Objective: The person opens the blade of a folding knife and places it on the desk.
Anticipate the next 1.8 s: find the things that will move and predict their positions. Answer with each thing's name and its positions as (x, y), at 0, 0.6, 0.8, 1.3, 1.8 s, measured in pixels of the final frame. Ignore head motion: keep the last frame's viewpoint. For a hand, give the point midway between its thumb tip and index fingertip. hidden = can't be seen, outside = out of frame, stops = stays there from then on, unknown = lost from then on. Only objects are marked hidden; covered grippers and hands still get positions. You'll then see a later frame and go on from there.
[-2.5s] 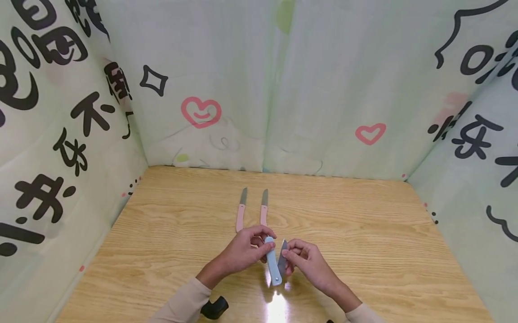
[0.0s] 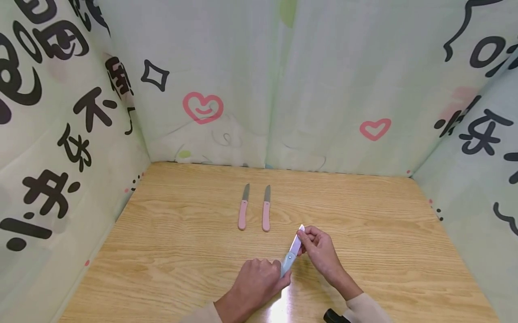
light blue folding knife: (288, 261) (287, 256) (286, 246) (281, 247) (287, 219)
left hand: (287, 273) (289, 266) (289, 260) (290, 255) (292, 256)
right hand: (303, 233) (300, 227) (293, 230) (286, 237) (293, 212)

